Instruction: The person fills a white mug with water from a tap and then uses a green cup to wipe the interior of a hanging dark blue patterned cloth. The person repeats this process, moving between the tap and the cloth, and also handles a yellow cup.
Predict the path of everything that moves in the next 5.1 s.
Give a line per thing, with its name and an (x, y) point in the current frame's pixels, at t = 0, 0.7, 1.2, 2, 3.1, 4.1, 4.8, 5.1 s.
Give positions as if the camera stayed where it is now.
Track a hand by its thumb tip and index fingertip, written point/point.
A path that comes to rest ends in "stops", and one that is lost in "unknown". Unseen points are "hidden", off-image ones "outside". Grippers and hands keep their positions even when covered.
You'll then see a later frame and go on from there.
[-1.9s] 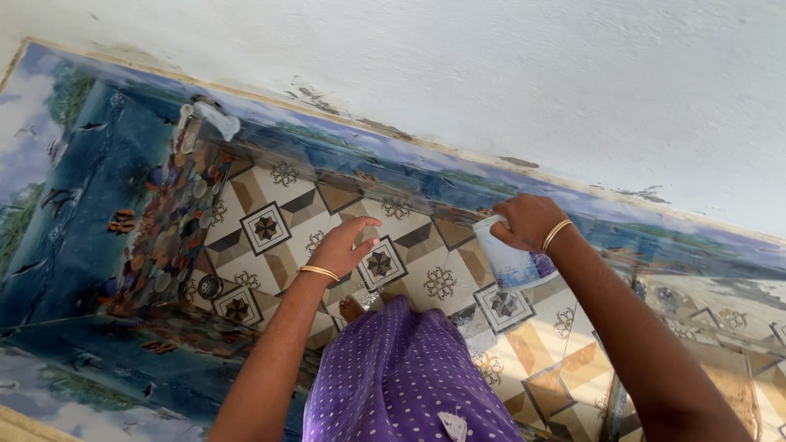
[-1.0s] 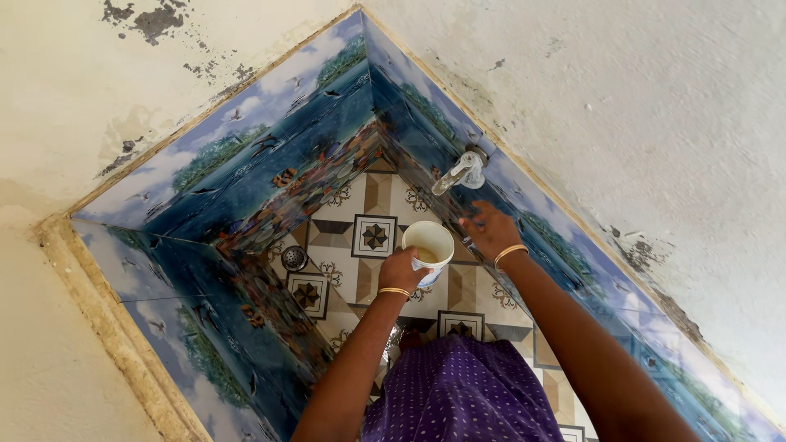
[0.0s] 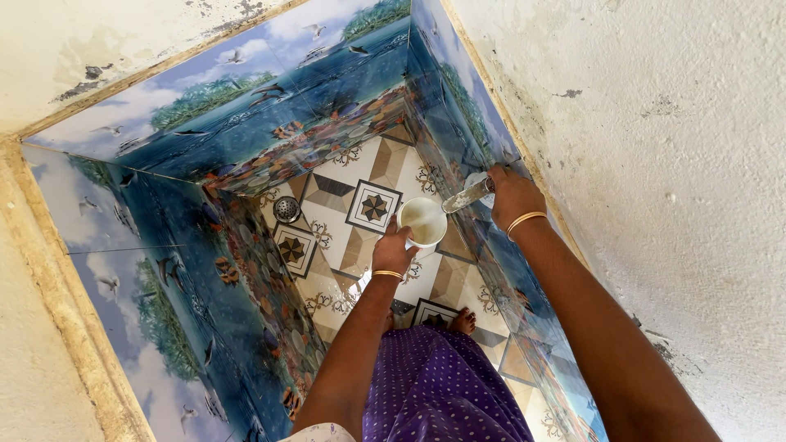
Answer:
white mug with purple floral print: (421, 223) (416, 226) (414, 230) (418, 226) (443, 262) outside outside outside
metal tap wrapped with white cloth: (474, 190) (473, 190) (471, 192) (473, 192) (492, 181) (492, 181) hidden hidden
left hand: (418, 252)/(410, 238) (413, 253)/(405, 241) (412, 257)/(404, 248) (416, 253)/(408, 244) (425, 288)/(425, 272) outside outside outside
right hand: (501, 199)/(492, 175) (501, 204)/(492, 174) (500, 204)/(492, 174) (501, 200)/(491, 176) (466, 305)/(471, 274) outside outside outside

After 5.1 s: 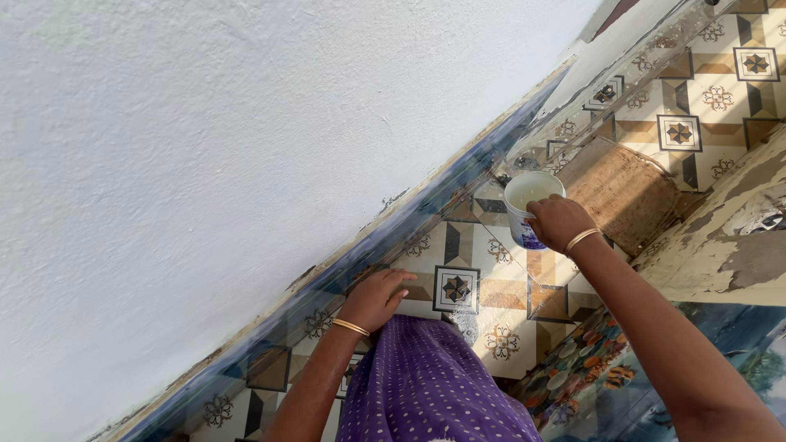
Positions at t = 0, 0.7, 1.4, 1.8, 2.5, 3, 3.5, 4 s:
white mug with purple floral print: (531, 207) (518, 181) (471, 234) (519, 222) (564, 240) (661, 253) (718, 275) (655, 308)
left hand: (407, 292)/(414, 279) (401, 259)/(412, 248) (477, 188)/(490, 185) (556, 160)/(564, 161) (703, 170)/(712, 176) outside outside outside
right hand: (529, 221)/(535, 215) (517, 188)/(524, 184) (478, 230)/(484, 228) (513, 225)/(517, 227) (581, 238)/(580, 244) (661, 254)/(657, 260) (698, 261)/(696, 269) (664, 305)/(660, 314)

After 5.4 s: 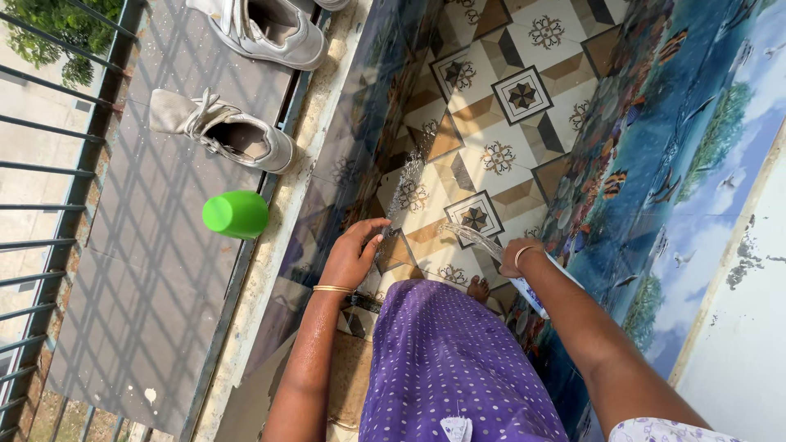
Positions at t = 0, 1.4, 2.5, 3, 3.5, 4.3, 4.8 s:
white mug with purple floral print: (536, 295) (576, 48) outside outside outside outside outside
left hand: (382, 237)/(387, 222) (566, 94)/(543, 76) outside outside outside outside outside
right hand: (510, 266)/(513, 262) (596, 80)/(588, 68) outside outside outside outside outside

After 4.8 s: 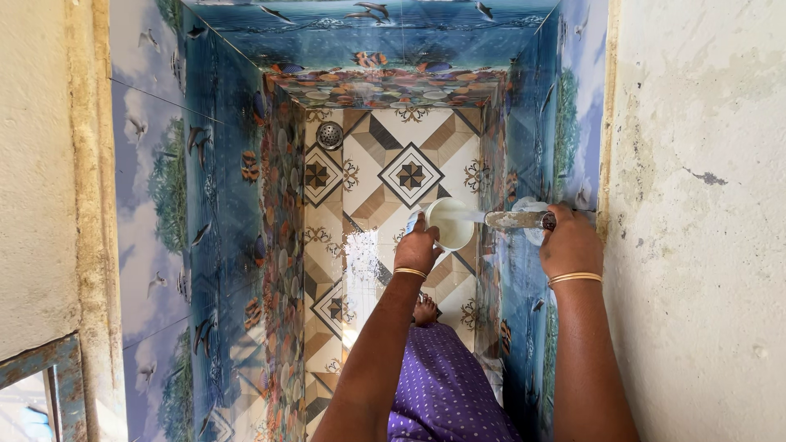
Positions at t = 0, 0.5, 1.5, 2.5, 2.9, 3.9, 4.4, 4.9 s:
white mug with purple floral print: (447, 225) (451, 221) (464, 221) (316, 407) outside outside outside outside
left hand: (441, 250)/(435, 238) (445, 249)/(437, 237) (457, 252)/(449, 240) (336, 439)/(319, 438) outside outside outside outside
right hand: (546, 231)/(552, 209) (547, 231)/(553, 209) (547, 233)/(559, 253) (343, 416)/(328, 413) outside outside outside outside

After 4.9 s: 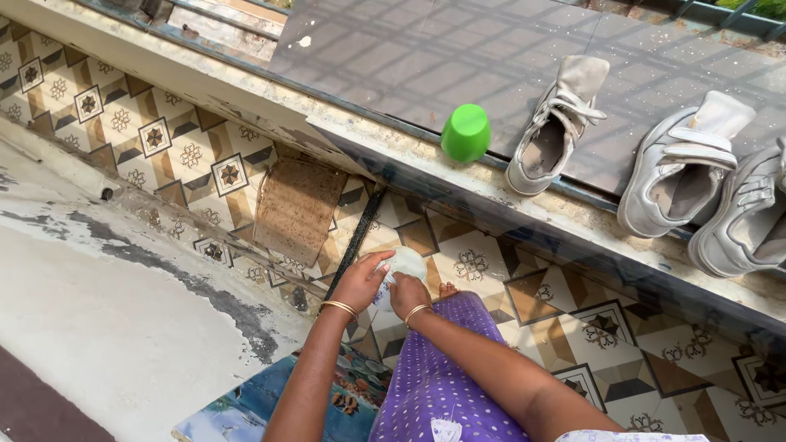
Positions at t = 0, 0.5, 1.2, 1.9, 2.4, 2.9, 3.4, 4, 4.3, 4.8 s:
white mug with purple floral print: (403, 269) (452, 226) (431, 241) (465, 409) (450, 440) outside outside outside outside outside
left hand: (387, 265)/(393, 250) (459, 226)/(476, 216) (471, 262)/(484, 267) (538, 398)/(546, 405) (543, 432)/(548, 434) (571, 416)/(576, 418) (606, 377)/(609, 379) (700, 360)/(698, 365) (754, 393)/(758, 401) outside
right hand: (391, 282)/(395, 282) (435, 247)/(439, 249) (458, 240)/(458, 240) (451, 401)/(452, 402) outside outside (487, 433)/(485, 433) (591, 435)/(591, 439) outside outside

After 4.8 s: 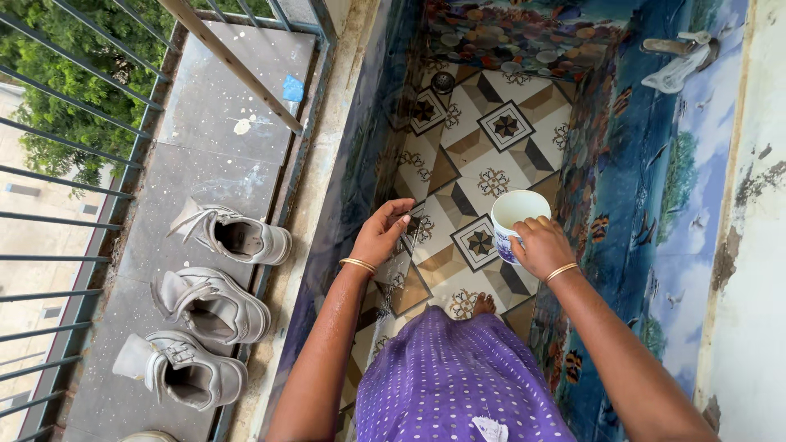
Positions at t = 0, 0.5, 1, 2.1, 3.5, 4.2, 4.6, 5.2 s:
white mug with purple floral print: (518, 223) (545, 128) (554, 92) (611, 64) (593, 75) (599, 70) (600, 76) (553, 155)
metal tap wrapped with white cloth: (683, 54) (683, 54) (683, 54) (665, 62) (673, 47) (679, 52) stops
left hand: (407, 219)/(411, 204) (523, 177)/(511, 126) (543, 119)/(532, 106) (603, 80)/(601, 72) (591, 92)/(587, 84) (594, 91)/(592, 82) (586, 97)/(586, 87) (514, 121)/(515, 102)
right hand: (512, 238)/(517, 230) (545, 156)/(544, 148) (590, 93)/(590, 89) (692, 61)/(700, 41) (694, 52)/(704, 30) (692, 56)/(691, 71) (654, 66)/(652, 54) (579, 175)/(571, 171)

